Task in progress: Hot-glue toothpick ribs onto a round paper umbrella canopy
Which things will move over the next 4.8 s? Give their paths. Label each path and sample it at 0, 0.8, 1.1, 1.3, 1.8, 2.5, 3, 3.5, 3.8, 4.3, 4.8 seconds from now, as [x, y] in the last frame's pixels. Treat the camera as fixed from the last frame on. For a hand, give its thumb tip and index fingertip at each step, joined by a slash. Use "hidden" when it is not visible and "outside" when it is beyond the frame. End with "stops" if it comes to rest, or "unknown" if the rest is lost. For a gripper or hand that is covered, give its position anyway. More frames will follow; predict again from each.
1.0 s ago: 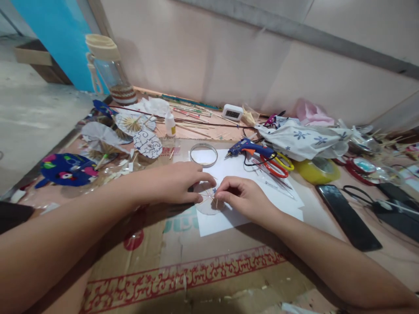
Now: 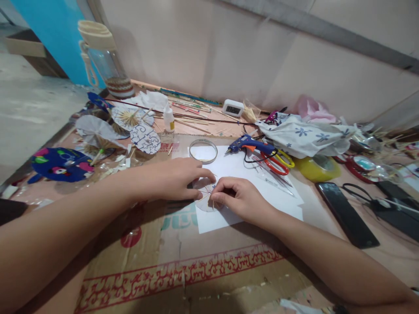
left hand: [200, 196]/[213, 184] [201, 195]/[211, 184] [201, 195]/[212, 183] [201, 195]/[212, 184] [201, 196]/[212, 183] [201, 196]/[213, 183] [200, 195]/[212, 183] [200, 195]/[212, 183] [200, 196]/[212, 183] [198, 195]/[211, 183] [199, 196]/[202, 182]
right hand: [211, 196]/[212, 204] [209, 194]/[206, 200] [215, 191]/[209, 200] [216, 196]/[210, 208] [215, 198]/[211, 211] [216, 195]/[212, 206] [216, 195]/[213, 206] [217, 199]/[213, 209] [215, 200]/[213, 210] [228, 172]/[223, 174] [224, 178]/[214, 177]

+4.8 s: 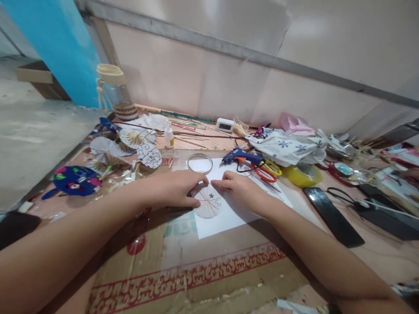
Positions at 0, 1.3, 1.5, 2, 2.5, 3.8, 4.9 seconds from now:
blue hot glue gun: [241, 157] [241, 157] [241, 157] [241, 157] [241, 157] [241, 157] [249, 149]
right hand: [220, 187]/[211, 187] [239, 200]/[243, 209] [240, 197]/[251, 205] [235, 183]/[236, 188] [229, 181]/[218, 177] [247, 193]/[254, 203] [254, 158]/[247, 153]

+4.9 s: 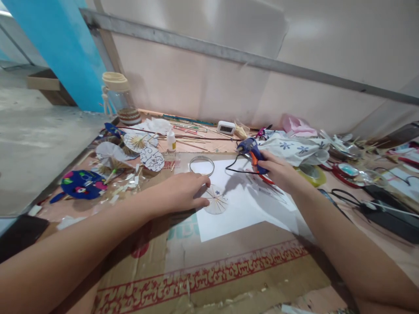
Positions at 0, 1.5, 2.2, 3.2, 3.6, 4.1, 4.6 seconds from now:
blue hot glue gun: [251, 151] [247, 184] [244, 195] [241, 217] [240, 218] [241, 218] [243, 214]
right hand: [256, 160]/[249, 155] [244, 196]/[248, 198] [240, 206]/[243, 203] [244, 214]/[248, 220] stops

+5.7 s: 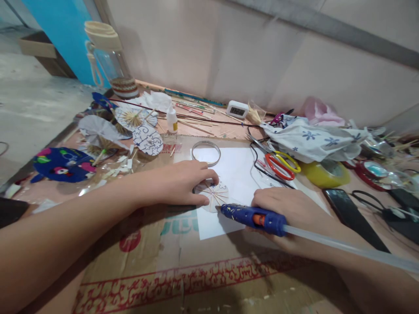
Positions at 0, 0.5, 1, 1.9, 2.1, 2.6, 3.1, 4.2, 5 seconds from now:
blue hot glue gun: [253, 218] [255, 221] [256, 226] [261, 152] [251, 148] [254, 147] stops
thin wooden toothpick: hidden hidden hidden hidden hidden hidden hidden [207, 166] [222, 183]
left hand: [207, 201]/[215, 186] [206, 201]/[214, 186] [206, 201]/[214, 186] [206, 201]/[213, 186] [205, 201]/[212, 187] [203, 208]/[213, 189] [199, 203]/[200, 192] [204, 171]/[202, 171] [217, 185]/[215, 186]
right hand: [258, 221]/[261, 223] [260, 223]/[265, 227] [261, 228]/[263, 229] [266, 135]/[272, 160] [245, 132]/[256, 148] [230, 162]/[226, 165] [208, 176]/[211, 178] [215, 170]/[213, 170] [221, 180]/[223, 180]

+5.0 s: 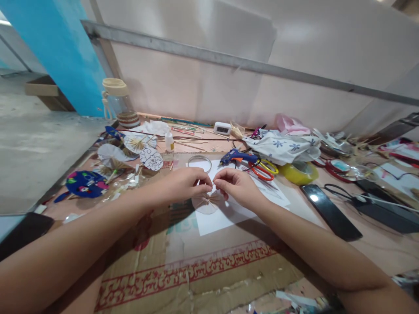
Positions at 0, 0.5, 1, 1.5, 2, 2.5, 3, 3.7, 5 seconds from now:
thin wooden toothpick: [213, 187] [212, 202] [213, 202] [212, 203] [212, 205] stops
left hand: [210, 188]/[209, 191] [205, 208]/[211, 197] stops
right hand: [212, 183]/[214, 184] [213, 198]/[212, 200] [212, 196]/[213, 200] [213, 200]/[213, 203] [212, 200]/[211, 203] [211, 200]/[209, 204] [212, 197]/[209, 202] [212, 198]/[207, 207] [215, 199]/[210, 209]

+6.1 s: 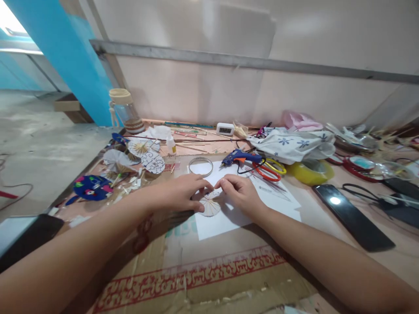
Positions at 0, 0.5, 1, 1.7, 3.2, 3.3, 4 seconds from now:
blue hot glue gun: [240, 158] [240, 158] [240, 158] [236, 155] [244, 194] [244, 193] [242, 197]
left hand: [203, 211]/[209, 194] [207, 211]/[208, 193] [202, 197]/[207, 193] [206, 201]/[210, 194] [209, 203]/[215, 196] [207, 205]/[214, 197] [206, 206]/[216, 194]
right hand: [221, 181]/[215, 191] [224, 182]/[219, 190] [244, 169]/[235, 164] [245, 159]/[239, 155] [239, 203]/[239, 203] [239, 203]/[239, 203] [237, 206]/[246, 208]

